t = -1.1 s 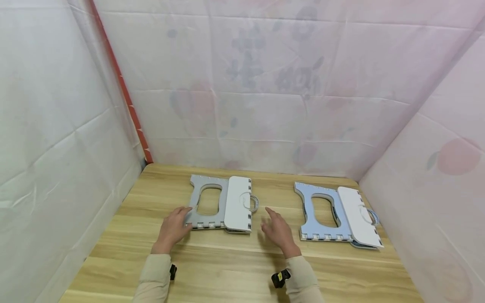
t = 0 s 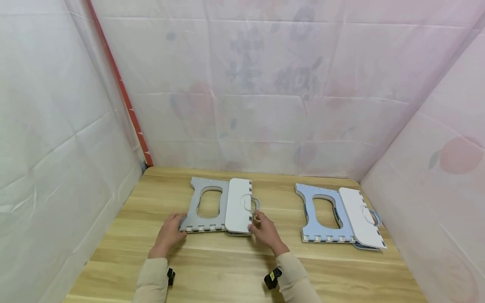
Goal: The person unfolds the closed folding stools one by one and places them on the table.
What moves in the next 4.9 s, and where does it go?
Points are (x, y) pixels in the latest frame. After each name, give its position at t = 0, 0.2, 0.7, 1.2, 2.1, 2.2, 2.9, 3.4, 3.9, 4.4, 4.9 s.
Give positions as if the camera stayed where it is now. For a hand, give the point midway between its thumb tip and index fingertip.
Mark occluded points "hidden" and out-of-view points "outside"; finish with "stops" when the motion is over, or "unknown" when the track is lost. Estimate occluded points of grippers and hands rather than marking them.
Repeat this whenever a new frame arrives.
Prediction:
right hand: (259, 220) (259, 220) (255, 224) (255, 229) (255, 230) (255, 230) (256, 224) (256, 221) (254, 220) (257, 215) (257, 212)

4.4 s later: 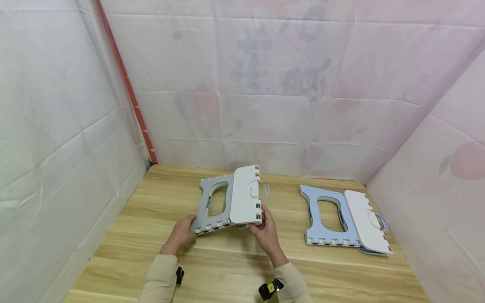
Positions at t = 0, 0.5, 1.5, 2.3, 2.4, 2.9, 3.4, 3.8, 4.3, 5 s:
left hand: (199, 229) (201, 229) (205, 230) (209, 231) (209, 231) (212, 232) (215, 232) (216, 233) (217, 233) (220, 233)
right hand: (262, 216) (261, 213) (257, 211) (256, 209) (256, 208) (254, 206) (250, 204) (248, 203) (246, 202) (241, 200)

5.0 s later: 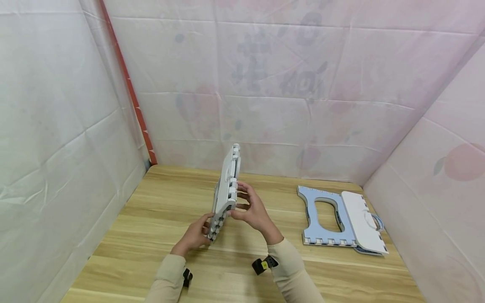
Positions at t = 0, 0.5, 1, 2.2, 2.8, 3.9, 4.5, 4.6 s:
grey and white folding stool: (225, 191) (224, 191) (221, 191) (214, 191) stops
left hand: (218, 232) (218, 232) (218, 231) (217, 231) (217, 229) (215, 222) stops
right hand: (238, 199) (234, 198) (229, 196) (219, 195) stops

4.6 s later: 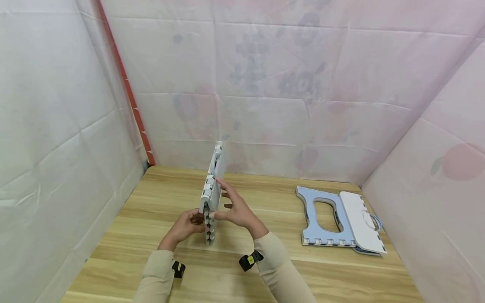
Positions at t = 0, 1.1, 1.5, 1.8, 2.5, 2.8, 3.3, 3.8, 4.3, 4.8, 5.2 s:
left hand: (215, 223) (214, 223) (214, 223) (214, 224) (214, 223) (214, 223) (214, 222) (214, 222) (209, 221) (207, 219) (203, 219)
right hand: (220, 197) (223, 220) (221, 226) (216, 225) (215, 226) (215, 226) (219, 226) (223, 229) (226, 228) (230, 228) (232, 227)

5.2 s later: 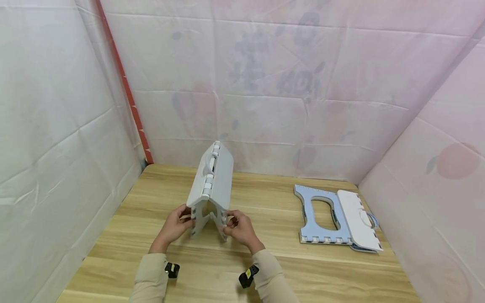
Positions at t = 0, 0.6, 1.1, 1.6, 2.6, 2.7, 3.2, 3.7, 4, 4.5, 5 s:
left hand: (201, 217) (198, 215) (196, 214) (194, 213) (192, 211) (193, 210) (189, 207) (187, 198) (189, 196) (196, 195) (204, 194)
right hand: (230, 224) (233, 223) (234, 222) (235, 221) (236, 219) (236, 219) (242, 212) (242, 200) (240, 196) (234, 192) (222, 193)

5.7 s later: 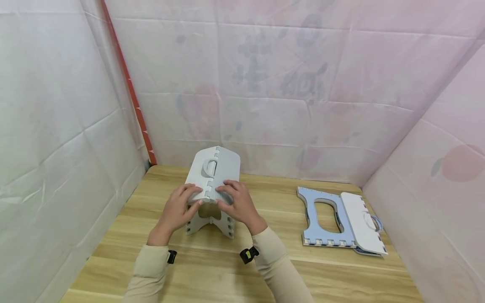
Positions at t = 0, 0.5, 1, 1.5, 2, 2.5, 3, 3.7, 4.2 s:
left hand: (207, 198) (209, 199) (209, 199) (208, 197) (206, 196) (221, 203) (232, 207) (244, 209) (252, 212)
right hand: (223, 197) (222, 197) (222, 198) (220, 196) (225, 194) (240, 199) (252, 202) (267, 207) (276, 210)

